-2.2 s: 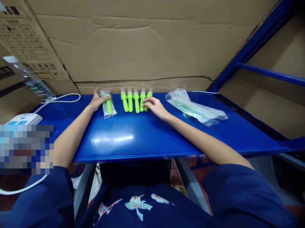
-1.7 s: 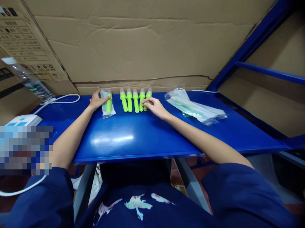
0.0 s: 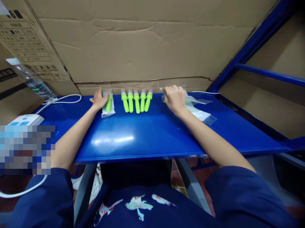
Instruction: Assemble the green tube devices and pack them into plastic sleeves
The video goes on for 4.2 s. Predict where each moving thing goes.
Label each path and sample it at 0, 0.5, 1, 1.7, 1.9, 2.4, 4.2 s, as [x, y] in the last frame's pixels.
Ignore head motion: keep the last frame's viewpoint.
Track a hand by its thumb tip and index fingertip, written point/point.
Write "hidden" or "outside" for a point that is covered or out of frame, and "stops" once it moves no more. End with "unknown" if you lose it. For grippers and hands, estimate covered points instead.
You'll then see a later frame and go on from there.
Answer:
green tube device with clear cap: [149, 101] [149, 101] [149, 101] [154, 97] [157, 102] [155, 102] [162, 98]
clear plastic sleeve with white card: [191, 106] [148, 102] [139, 96] [136, 93] [136, 92] [136, 92] [121, 92]
clear plastic sleeve with white card: hidden hidden hidden [160, 103] [175, 100] [172, 99] [172, 99]
bunch of clear plastic sleeves with white cards: [194, 109] [178, 109] [181, 110] [192, 114] [198, 114] [195, 112] [195, 112]
left hand: [109, 94]/[104, 87] [129, 95]/[129, 96] [129, 103]/[129, 101] [125, 98]/[122, 98] [125, 100]/[122, 97] [127, 105]/[122, 97] [111, 83]/[113, 87]
right hand: [165, 92]/[161, 93] [138, 115]/[136, 120] [147, 105]/[147, 96] [159, 105]/[158, 106] [161, 104]/[165, 103] [163, 102]/[154, 97] [160, 84]/[157, 91]

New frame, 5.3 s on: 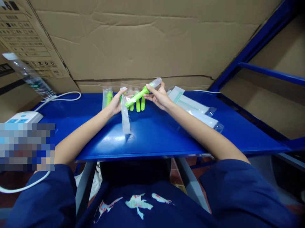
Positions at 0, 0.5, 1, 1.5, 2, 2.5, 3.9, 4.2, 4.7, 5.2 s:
green tube device with clear cap: [144, 92] [130, 97] [129, 98] [131, 102] [128, 107] [125, 111] [126, 116] stops
clear plastic sleeve with white card: [125, 115] [113, 113] [118, 112] [123, 112] [123, 114] [124, 114] [125, 118] stops
left hand: [128, 88]/[136, 92] [123, 83]/[132, 90] unknown
right hand: [144, 83]/[152, 80] [134, 85]/[140, 84] [135, 87]/[139, 86] [140, 83]/[143, 86] [138, 90]/[141, 88] [137, 89]/[137, 90] [134, 90]/[138, 94] [130, 93]/[136, 97] [129, 93]/[137, 98] [130, 92]/[137, 99]

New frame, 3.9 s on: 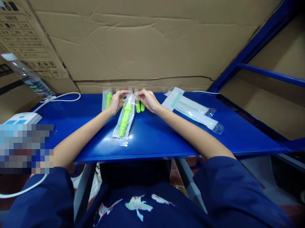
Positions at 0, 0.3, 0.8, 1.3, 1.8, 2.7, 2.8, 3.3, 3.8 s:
green tube device with clear cap: [126, 117] [126, 116] [125, 117] [126, 118] [125, 116] [120, 104] [121, 103] [112, 103] [119, 102]
green tube device with clear cap: [120, 95] [120, 95] [120, 95] [120, 95] [120, 95] [120, 95] [120, 95] [120, 95] [128, 99]
green tube device with clear cap: hidden hidden hidden hidden hidden [131, 96] [131, 96] [139, 94] [141, 98]
green tube device with clear cap: [138, 104] [138, 104] [138, 104] [138, 104] [138, 104] [137, 96] [137, 96] [146, 94] [147, 99]
green tube device with clear cap: [142, 106] [142, 106] [142, 106] [142, 106] [142, 106] [144, 96] [144, 96] [153, 98] [153, 100]
clear plastic sleeve with white card: [125, 119] [124, 119] [124, 120] [125, 120] [124, 119] [121, 104] [121, 103] [113, 103] [119, 104]
left hand: [128, 90]/[130, 94] [132, 94]/[128, 89] [132, 92]/[130, 98] [133, 91]/[132, 98] [132, 90]/[128, 97] [123, 88]/[119, 92] [124, 88]/[119, 91] [114, 90]/[109, 91] [119, 92]/[111, 83]
right hand: [134, 91]/[138, 95] [130, 94]/[136, 98] [129, 94]/[137, 99] [130, 93]/[137, 100] [131, 93]/[140, 100] [128, 107]/[127, 105] [131, 107]/[130, 106] [132, 101]/[133, 101] [128, 106]/[124, 104]

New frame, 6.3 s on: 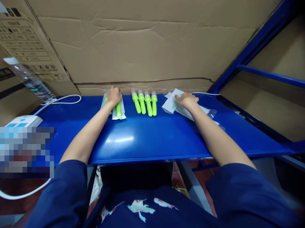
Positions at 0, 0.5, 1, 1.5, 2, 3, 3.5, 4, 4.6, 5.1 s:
clear plastic sleeve with white card: [173, 101] [172, 98] [158, 92] [131, 95] [133, 104] [133, 78] [122, 78] [124, 97] [123, 99] [122, 100]
left hand: [120, 96]/[119, 91] [124, 90]/[122, 89] [133, 82]/[134, 85] [132, 86]/[131, 87] [140, 96]/[135, 97] [136, 92]/[135, 90] [132, 84]/[131, 92] [135, 104]/[140, 89] [136, 105]/[141, 92] [132, 105]/[136, 96]
right hand: [175, 96]/[181, 97] [177, 96]/[178, 97] [162, 84]/[164, 91] [132, 88]/[139, 97] [138, 89]/[140, 84] [150, 70]/[147, 84] [138, 95]/[140, 92] [139, 98]/[140, 94] [136, 98]/[142, 97] [136, 98]/[141, 96]

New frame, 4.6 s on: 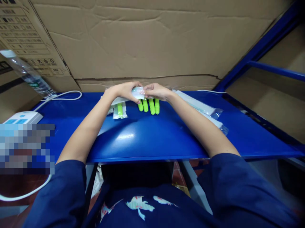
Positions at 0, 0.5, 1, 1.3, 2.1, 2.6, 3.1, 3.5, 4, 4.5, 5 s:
green tube device with clear cap: [140, 102] [140, 102] [137, 105] [135, 106] [136, 102] [148, 89] [137, 93] [134, 93] [127, 99] [124, 98] [122, 98]
clear plastic sleeve with white card: [125, 96] [124, 97] [117, 96] [113, 96] [113, 96] [115, 98] [118, 100] [120, 102] [122, 103] [123, 100] [122, 100]
left hand: [138, 103]/[143, 89] [134, 102]/[138, 92] [129, 99]/[128, 92] [124, 101]/[123, 94] [123, 101]/[123, 94] [129, 101]/[130, 96] [134, 88]/[131, 93] [133, 96]/[134, 96] [134, 94]/[132, 98] [137, 93]/[138, 94] [140, 95]/[135, 95]

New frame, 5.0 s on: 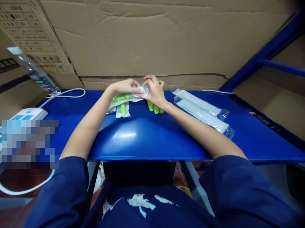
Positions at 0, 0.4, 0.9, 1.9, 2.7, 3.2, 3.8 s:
green tube device with clear cap: [126, 96] [133, 102] [141, 106] [145, 107] stops
clear plastic sleeve with white card: [126, 98] [133, 102] [142, 105] [146, 107] stops
left hand: [143, 93]/[138, 94] [140, 84]/[138, 81] [145, 88]/[139, 85] [144, 85]/[141, 85] [147, 84]/[140, 91] [148, 80]/[140, 89] [146, 81]/[139, 91]
right hand: [133, 92]/[140, 85] [144, 73]/[143, 82] [142, 81]/[142, 86] [148, 84]/[147, 87] [139, 85]/[141, 89] [140, 84]/[147, 88] unknown

